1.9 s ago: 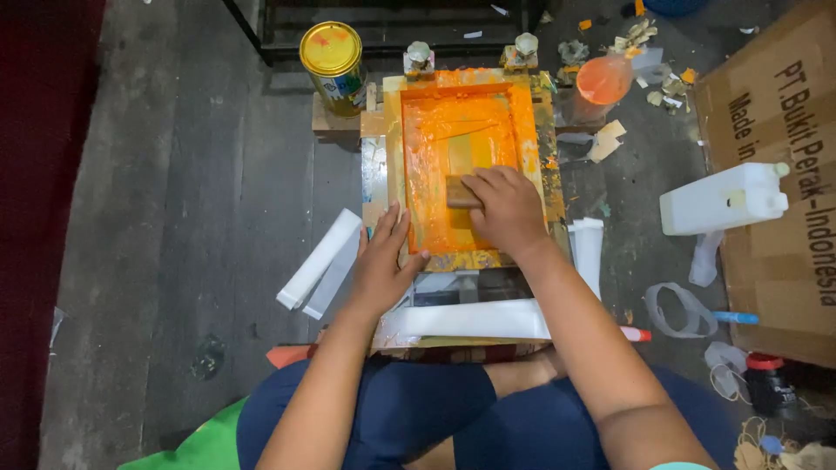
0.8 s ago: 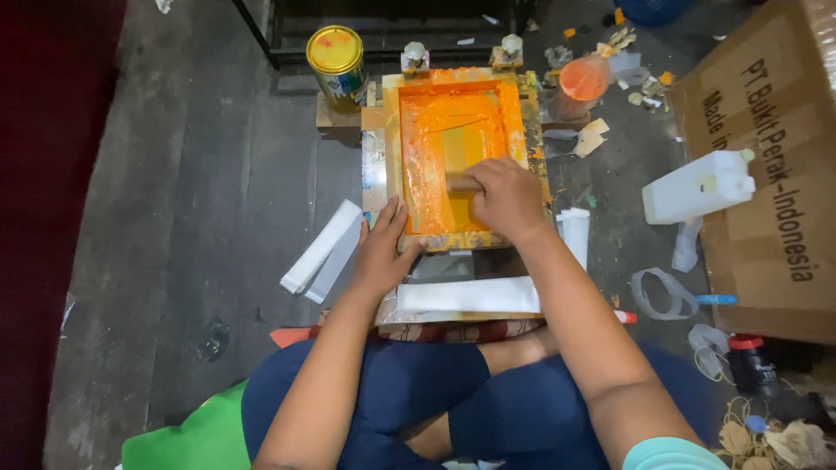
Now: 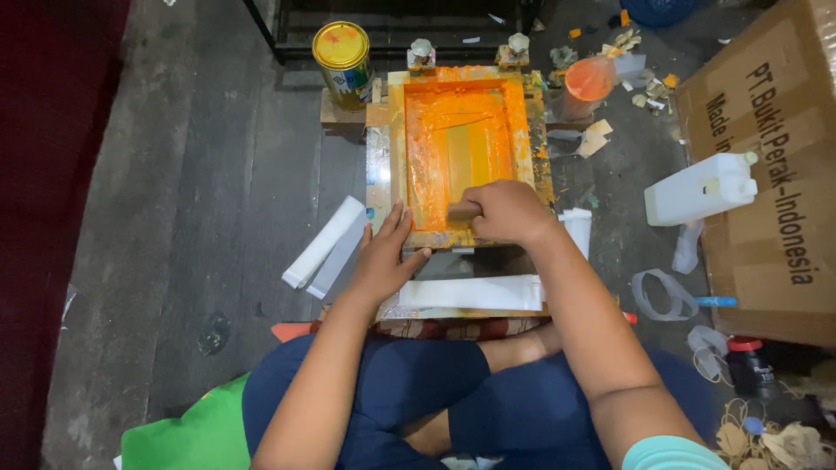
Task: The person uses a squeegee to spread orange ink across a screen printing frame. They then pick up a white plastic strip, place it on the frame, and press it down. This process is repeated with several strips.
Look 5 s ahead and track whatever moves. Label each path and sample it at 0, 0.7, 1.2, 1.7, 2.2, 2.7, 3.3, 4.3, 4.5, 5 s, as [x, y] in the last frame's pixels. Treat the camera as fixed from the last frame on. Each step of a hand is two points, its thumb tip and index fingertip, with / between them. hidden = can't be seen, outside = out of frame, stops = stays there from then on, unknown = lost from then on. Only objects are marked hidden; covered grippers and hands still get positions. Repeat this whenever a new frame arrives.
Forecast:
wooden squeegee: [469, 210] [462, 155] [462, 189] [467, 230] [460, 171] [460, 204] [464, 182] [480, 225] [522, 233] [536, 227]
left hand: [431, 250]/[410, 209] [428, 227]/[408, 190] [433, 248]/[407, 204] [435, 263]/[409, 219] [433, 246]/[406, 206] [436, 279]/[409, 222] [435, 268]/[408, 222] [436, 258]/[409, 212] [435, 259]/[411, 211] [425, 255]/[401, 204]
right hand: [480, 221]/[478, 220] [474, 164]/[468, 163] [468, 207]/[455, 181] [470, 243]/[461, 218] [466, 185]/[453, 164] [463, 226]/[453, 191] [467, 192]/[466, 184] [492, 237]/[471, 216] [535, 247]/[513, 214] [512, 254]/[511, 208]

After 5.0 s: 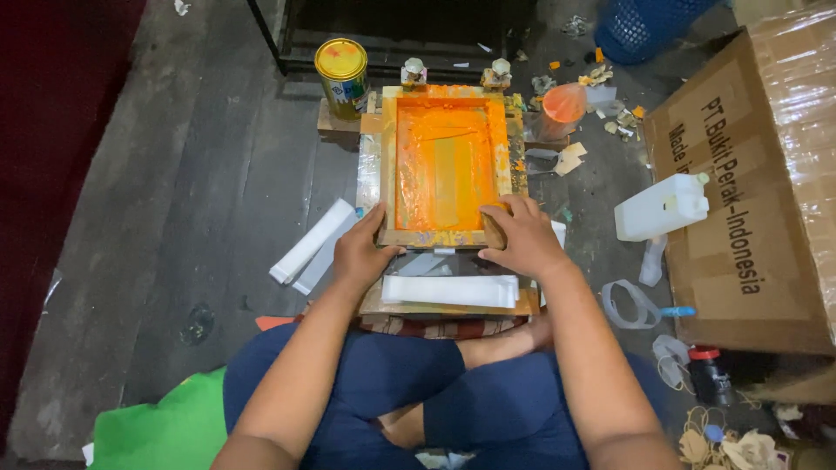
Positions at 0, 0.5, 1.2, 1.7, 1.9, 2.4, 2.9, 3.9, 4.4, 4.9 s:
wooden squeegee: [502, 227] [510, 213] [528, 180] [525, 181] [525, 182] [522, 189] [508, 218] stops
translucent white plastic strip: hidden hidden [457, 229] [457, 229] [457, 229] [440, 233] [443, 247] [464, 227] [492, 242] [486, 256]
left hand: [401, 252]/[381, 203] [402, 235]/[367, 204] [463, 303]/[455, 266] [459, 289]/[452, 267] [457, 284]/[454, 263] [431, 265]/[435, 260] [392, 243]/[383, 222] [419, 241]/[424, 233] [445, 271]/[440, 271] [424, 259]/[423, 260]
right hand: [481, 253]/[482, 212] [497, 238]/[491, 199] [508, 213]/[525, 181] [508, 215]/[524, 182] [507, 216]/[524, 182] [506, 223]/[520, 187] [499, 232]/[494, 206] [434, 259]/[434, 217] [434, 251]/[432, 259] [440, 250]/[430, 238]

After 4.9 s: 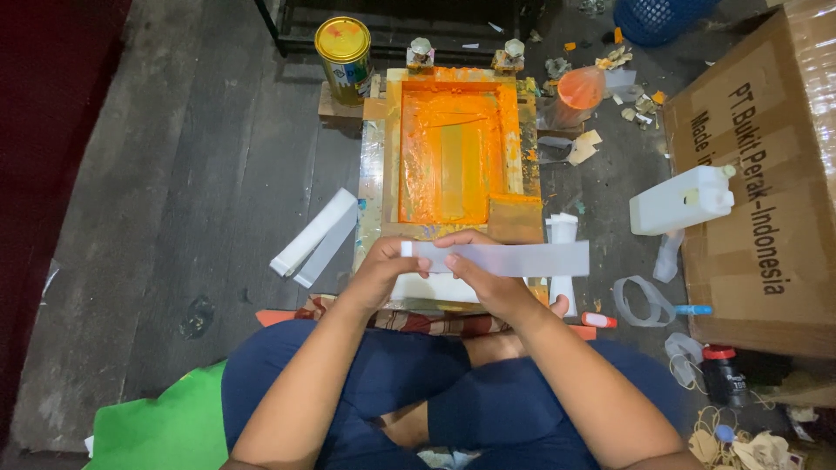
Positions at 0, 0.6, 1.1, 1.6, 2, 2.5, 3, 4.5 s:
translucent white plastic strip: [496, 260] [425, 244] [399, 237] [398, 231] [395, 232] [405, 226] [391, 245] [397, 260]
left hand: [430, 261]/[429, 262] [366, 237]/[362, 239] [331, 233]/[335, 223] [319, 222]/[350, 201] [315, 227]/[343, 204] [332, 217]/[341, 177] [408, 236]/[407, 185] [417, 248]/[441, 212]
right hand: [447, 254]/[437, 240] [453, 251]/[445, 229] [466, 241]/[452, 221] [477, 234]/[468, 216] [476, 236]/[469, 219] [482, 229]/[476, 213] [466, 243]/[458, 225] [471, 236]/[464, 221]

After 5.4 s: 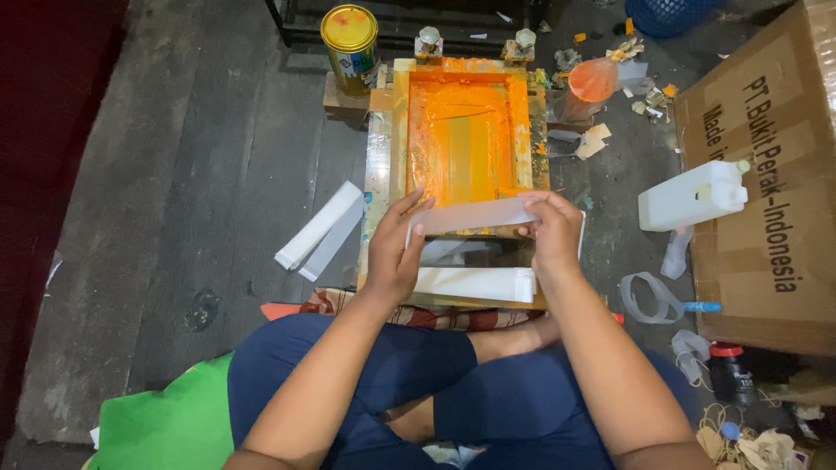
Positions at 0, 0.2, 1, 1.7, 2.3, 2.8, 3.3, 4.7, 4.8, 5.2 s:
translucent white plastic strip: [473, 214] [467, 205] [460, 201] [470, 192] [469, 202] [474, 200] [503, 222] [468, 220] [457, 217] [434, 209]
left hand: [418, 225]/[431, 196] [413, 220]/[418, 206] [394, 213]/[395, 211] [393, 208]/[394, 187] [402, 209]/[394, 196] [403, 212]/[394, 205] [431, 228]/[413, 192] [402, 217]/[396, 194] [395, 212]/[387, 187] [366, 210]/[359, 187]
right hand: [525, 203]/[518, 193] [525, 200]/[522, 188] [540, 203]/[527, 197] [526, 195]/[550, 169] [526, 199]/[538, 187] [500, 216]/[504, 210] [463, 236]/[465, 237] [484, 224]/[480, 234] [487, 218]/[484, 230] [500, 206]/[488, 225]

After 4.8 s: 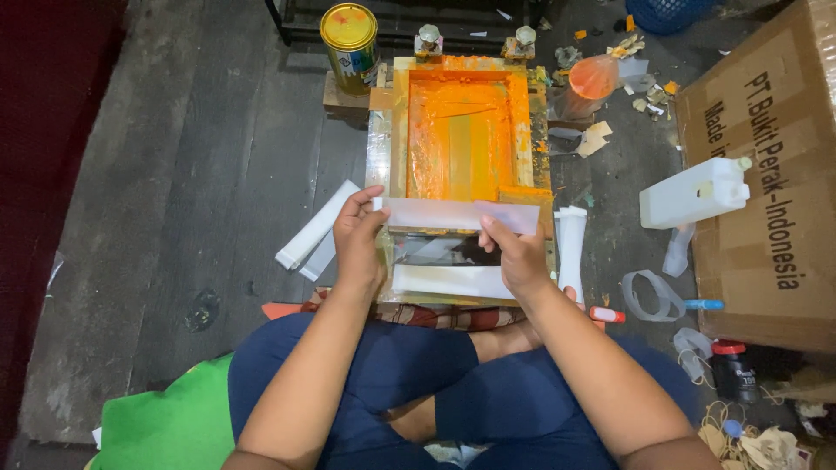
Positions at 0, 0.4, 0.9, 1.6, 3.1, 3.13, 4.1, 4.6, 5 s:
translucent white plastic strip: [456, 215] [432, 208] [429, 200] [410, 226] [395, 280] [392, 278] [331, 234] [316, 227] [318, 224]
left hand: [394, 210]/[385, 185] [365, 208]/[357, 186] [362, 198]/[345, 178] [434, 235]/[430, 228] [331, 287]/[322, 271] [326, 284]/[318, 271] [300, 264]/[304, 247] [286, 259]/[299, 249] [291, 260]/[303, 248]
right hand: [486, 216]/[483, 228] [499, 203]/[487, 223] [496, 206]/[487, 203] [473, 231]/[472, 222] [468, 289]/[461, 273] [463, 284]/[456, 269] [373, 205]/[362, 188] [333, 189]/[324, 182] [339, 184]/[329, 176]

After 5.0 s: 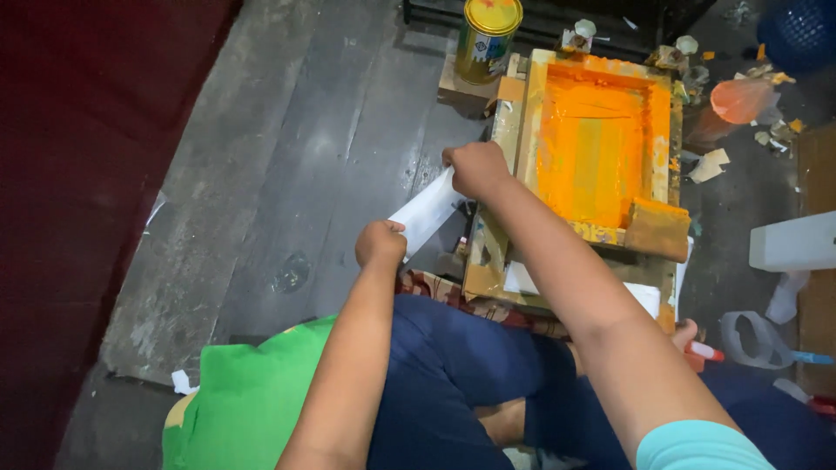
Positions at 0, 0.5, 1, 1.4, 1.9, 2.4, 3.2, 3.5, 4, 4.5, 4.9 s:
stack of white plastic strips: [583, 290] [583, 290] [583, 290] [583, 290] [583, 290] [583, 290] [583, 290] [596, 295] stops
left hand: [393, 240]/[403, 230] [394, 233]/[393, 222] [404, 248]/[387, 217] [400, 253]/[392, 231] [405, 245]/[388, 227] [419, 212]/[386, 202] [591, 338]/[599, 278] [567, 319]/[574, 273] [570, 309]/[571, 272] [566, 303]/[566, 270] [561, 305]/[564, 272]
right hand: [460, 171]/[448, 162] [452, 172]/[445, 165] [455, 182]/[435, 174] [456, 184]/[435, 171] [448, 182]/[436, 168] [452, 191]/[440, 168] [637, 321]/[636, 272] [639, 326]/[627, 283] [641, 324]/[625, 288] [647, 318]/[633, 288] [655, 321]/[644, 289]

